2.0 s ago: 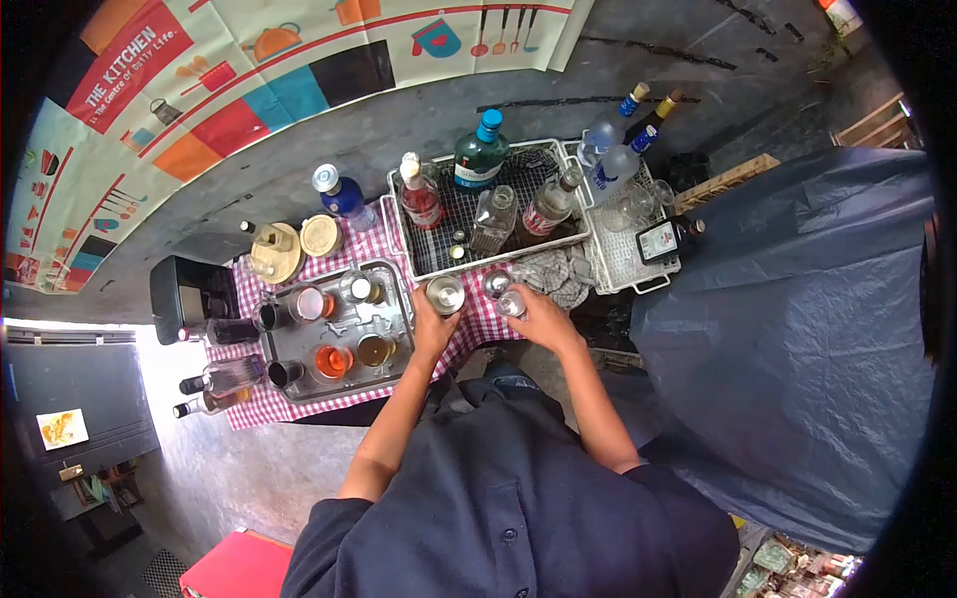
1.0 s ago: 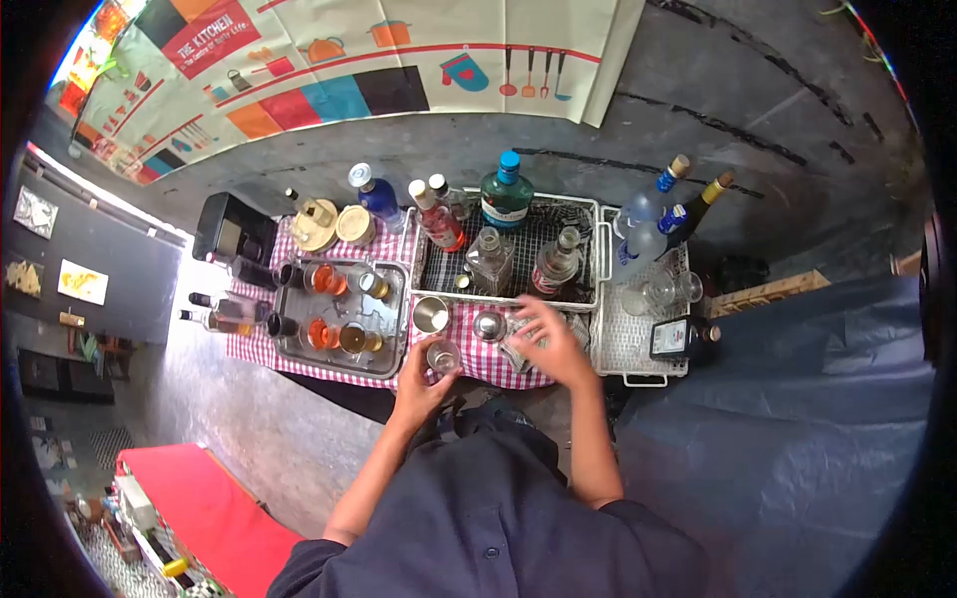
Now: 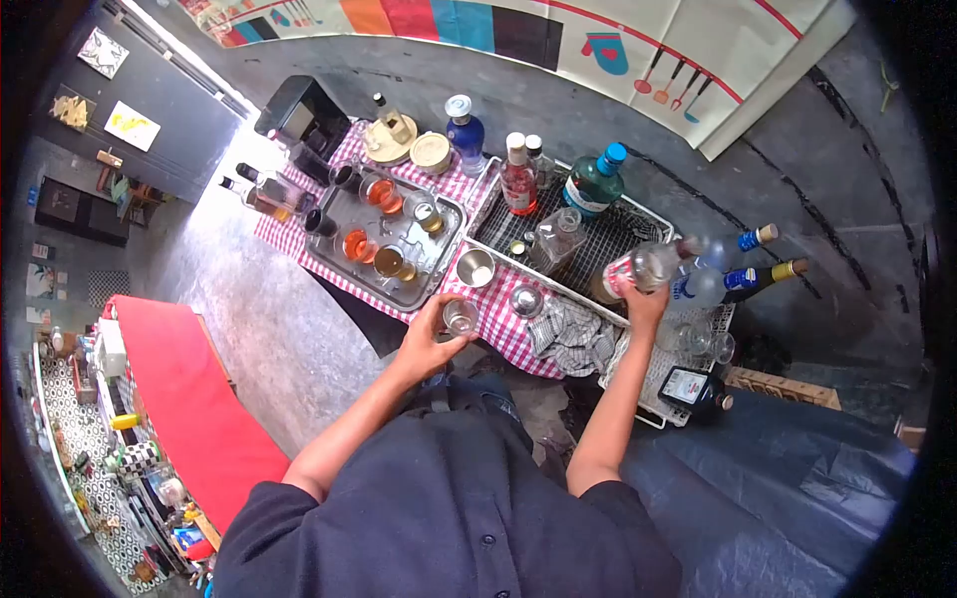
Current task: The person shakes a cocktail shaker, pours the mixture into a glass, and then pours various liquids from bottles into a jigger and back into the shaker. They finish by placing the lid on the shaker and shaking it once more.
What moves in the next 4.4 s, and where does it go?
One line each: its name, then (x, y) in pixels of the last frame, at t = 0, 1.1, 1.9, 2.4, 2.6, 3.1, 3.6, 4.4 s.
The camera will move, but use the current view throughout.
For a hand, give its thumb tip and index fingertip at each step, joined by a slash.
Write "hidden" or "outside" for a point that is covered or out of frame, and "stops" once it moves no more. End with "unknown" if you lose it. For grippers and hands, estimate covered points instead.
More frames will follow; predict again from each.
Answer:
small clear shot glass: (459, 317) (328, 251) (283, 249) (287, 252) (289, 252) (292, 253) (298, 254) (313, 251)
round clear bottle with red label and yellowish liquid: (640, 271) (406, 297) (356, 292) (354, 296) (357, 297) (360, 299) (362, 302) (384, 304)
left hand: (472, 338)/(462, 300) (331, 270)/(337, 228) (288, 277)/(289, 229) (289, 273)/(294, 232) (291, 273)/(296, 232) (293, 275)/(300, 234) (298, 276)/(305, 235) (313, 274)/(322, 231)
right hand: (619, 276)/(645, 257) (397, 345)/(427, 283) (352, 340)/(378, 280) (353, 346)/(376, 283) (356, 347)/(381, 285) unknown

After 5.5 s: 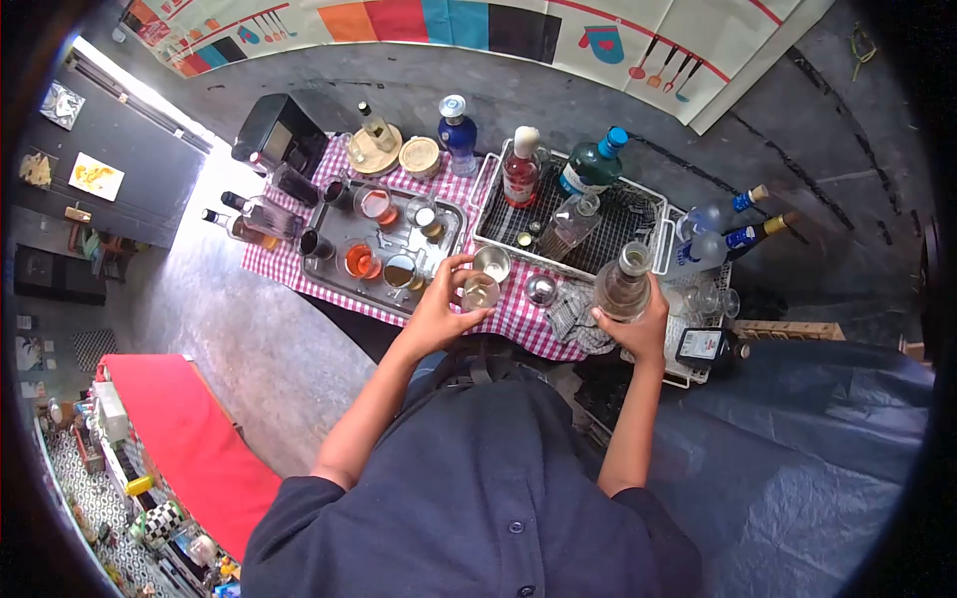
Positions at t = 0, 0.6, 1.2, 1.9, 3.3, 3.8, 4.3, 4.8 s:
small clear shot glass: (478, 293) (480, 271) (493, 261) (414, 284) (311, 266) stops
round clear bottle with red label and yellowish liquid: (624, 287) (616, 289) (615, 305) (521, 291) (400, 294) (387, 288) stops
left hand: (487, 313)/(471, 258) (498, 285)/(468, 244) (501, 269)/(489, 221) (426, 306)/(418, 262) (317, 286)/(317, 239) (307, 288)/(306, 239) stops
right hand: (594, 311)/(629, 266) (594, 312)/(619, 271) (590, 327)/(617, 287) (527, 334)/(534, 279) (411, 340)/(429, 279) (397, 332)/(413, 271) (396, 332)/(414, 272) (402, 334)/(423, 274)

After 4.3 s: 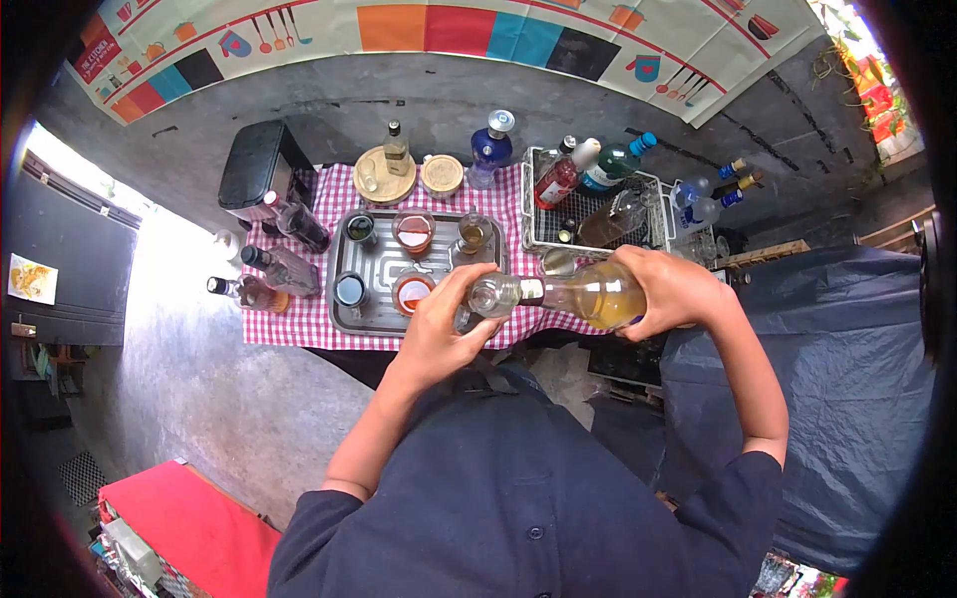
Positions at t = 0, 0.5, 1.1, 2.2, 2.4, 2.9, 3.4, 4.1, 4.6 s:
small clear shot glass: (487, 298) (495, 296) (501, 297) (580, 277) (578, 281) (558, 278) (559, 261) (566, 276) (517, 294)
round clear bottle with red label and yellowish liquid: (592, 295) (598, 295) (603, 295) (649, 277) (659, 276) (673, 278) (682, 287) (648, 290) (585, 300)
left hand: (497, 321)/(494, 268) (501, 321)/(500, 267) (504, 322)/(504, 266) (594, 297)/(574, 255) (589, 297)/(573, 264) (572, 287)/(552, 268) (572, 266)/(547, 258) (578, 290)/(563, 261) (530, 310)/(512, 276)
right hand: (626, 329)/(620, 275) (632, 328)/(630, 275) (640, 330)/(634, 277) (633, 306)/(643, 262) (643, 296)/(655, 266) (662, 295)/(669, 273) (671, 302)/(677, 280) (642, 315)/(645, 282) (606, 335)/(587, 286)

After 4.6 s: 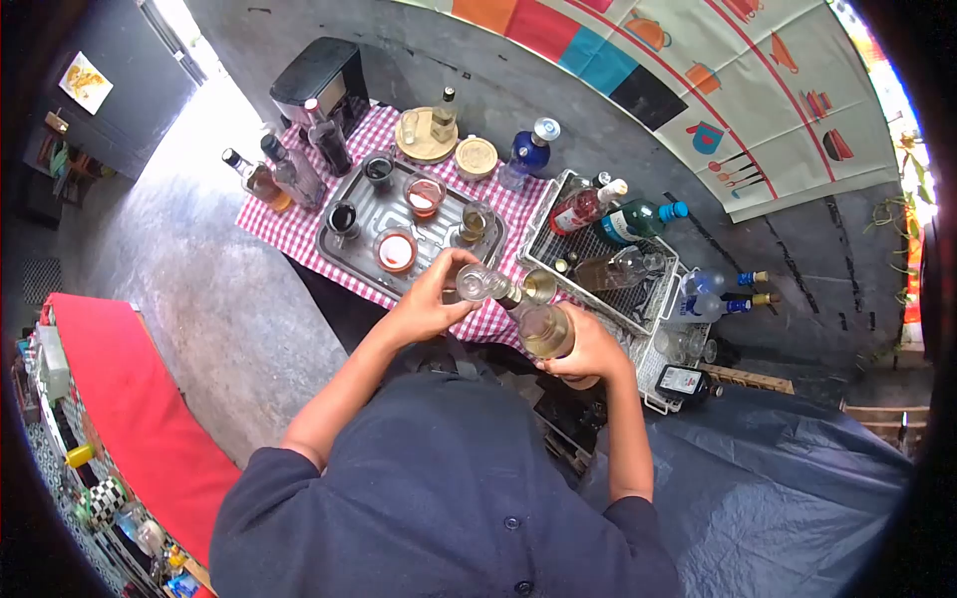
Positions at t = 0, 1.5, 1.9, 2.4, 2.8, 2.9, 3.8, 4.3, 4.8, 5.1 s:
small clear shot glass: (473, 283) (436, 269) (471, 279) (518, 297) (543, 308) (550, 310) (573, 320) (571, 320) (555, 317) (541, 311)
round clear bottle with red label and yellowish liquid: (540, 324) (521, 305) (562, 313) (607, 332) (630, 342) (635, 344) (653, 350) (652, 350) (638, 348) (625, 344)
left hand: (478, 304)/(476, 264) (434, 293)/(440, 245) (471, 306)/(477, 256) (519, 320)/(522, 277) (543, 329)/(548, 287) (550, 332)/(555, 291) (572, 340)/(578, 299) (572, 340)/(577, 298) (555, 337)/(563, 297) (540, 332)/(548, 291)
right hand: (542, 367)/(549, 313) (541, 355)/(553, 305) (581, 360)/(587, 312) (620, 373)/(625, 326) (637, 380)/(646, 336) (641, 382)/(652, 337) (660, 383)/(662, 339) (659, 383)/(664, 342) (648, 383)/(653, 340) (636, 381)/(643, 337)

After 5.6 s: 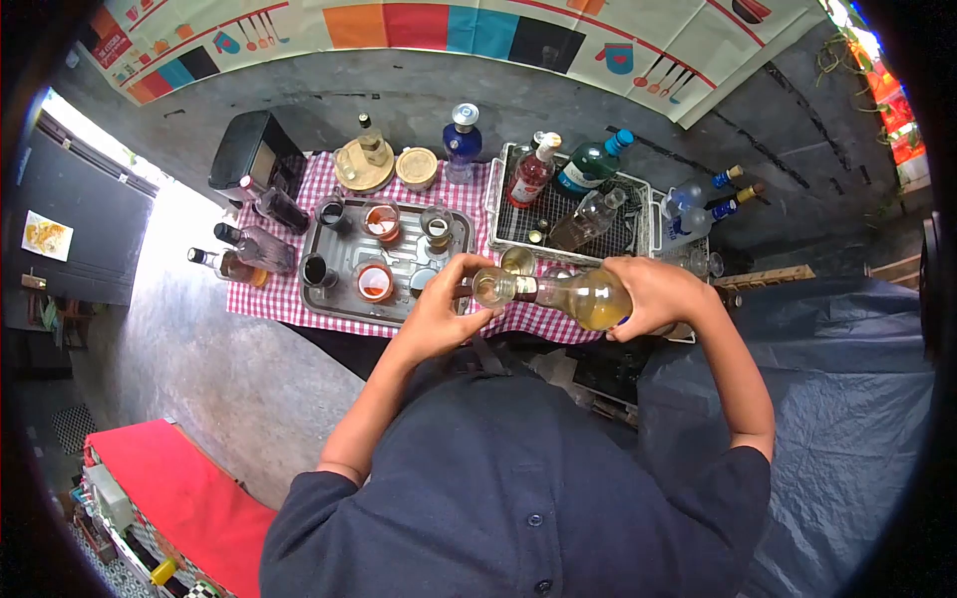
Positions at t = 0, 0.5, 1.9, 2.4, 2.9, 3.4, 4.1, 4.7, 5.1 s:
small clear shot glass: (492, 289) (513, 287) (519, 264) (521, 267) (504, 276) (475, 264) (453, 262) (472, 244) (502, 234)
round clear bottle with red label and yellowish liquid: (585, 296) (607, 294) (646, 211) (641, 230) stops
square clear DRUM bottle with amber liquid: (586, 221) (586, 221) (586, 221) (586, 221) (586, 221) (586, 221) (589, 220) (626, 200) (675, 186)
left hand: (497, 311)/(493, 266) (521, 316)/(514, 264) (528, 275)/(507, 256) (533, 274)/(511, 259) (518, 280)/(493, 260) (492, 272)/(472, 248) (462, 273)/(452, 243) (485, 255)/(470, 221) (516, 248)/(497, 206)
right hand: (615, 333)/(614, 285) (625, 332)/(618, 283) (620, 220)/(634, 204) (616, 238)/(633, 219) (644, 271)/(663, 241) (589, 231)/(623, 188) (556, 231)/(574, 222) (599, 207)/(615, 191) (657, 214)/(658, 157)

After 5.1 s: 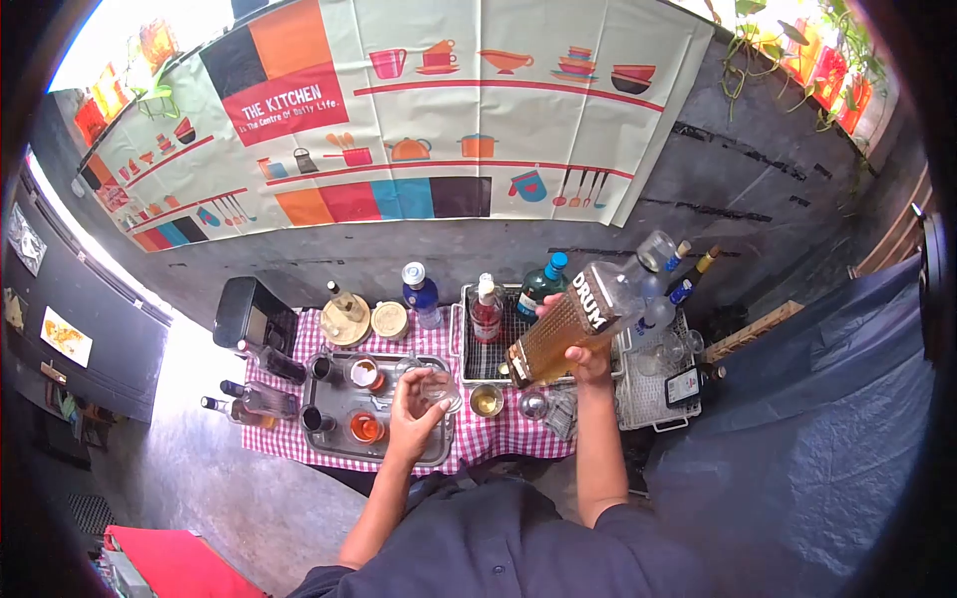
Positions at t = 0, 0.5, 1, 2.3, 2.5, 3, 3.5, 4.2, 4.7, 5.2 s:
small clear shot glass: (435, 393) (409, 384) (416, 387) (427, 406) (429, 408) (431, 408) (433, 406) (441, 408) (456, 414) (469, 415)
square clear DRUM bottle with amber liquid: (579, 318) (507, 346) (510, 387) (517, 401) (518, 403) (520, 404) (522, 402) (528, 401) (540, 404) (551, 402)
left hand: (448, 404)/(429, 369) (424, 403)/(402, 364) (422, 409)/(408, 365) (436, 427)/(428, 385) (436, 427)/(431, 387) (437, 428)/(433, 387) (440, 427)/(435, 386) (447, 429)/(441, 389) (461, 434)/(454, 396) (474, 435)/(465, 396)
right hand: (563, 352)/(564, 291) (523, 404)/(506, 340) (532, 425)/(524, 368) (537, 437)/(540, 382) (541, 438)/(544, 384) (544, 439)/(546, 385) (544, 438)/(549, 383) (554, 433)/(555, 381) (567, 436)/(564, 383) (579, 432)/(576, 382)

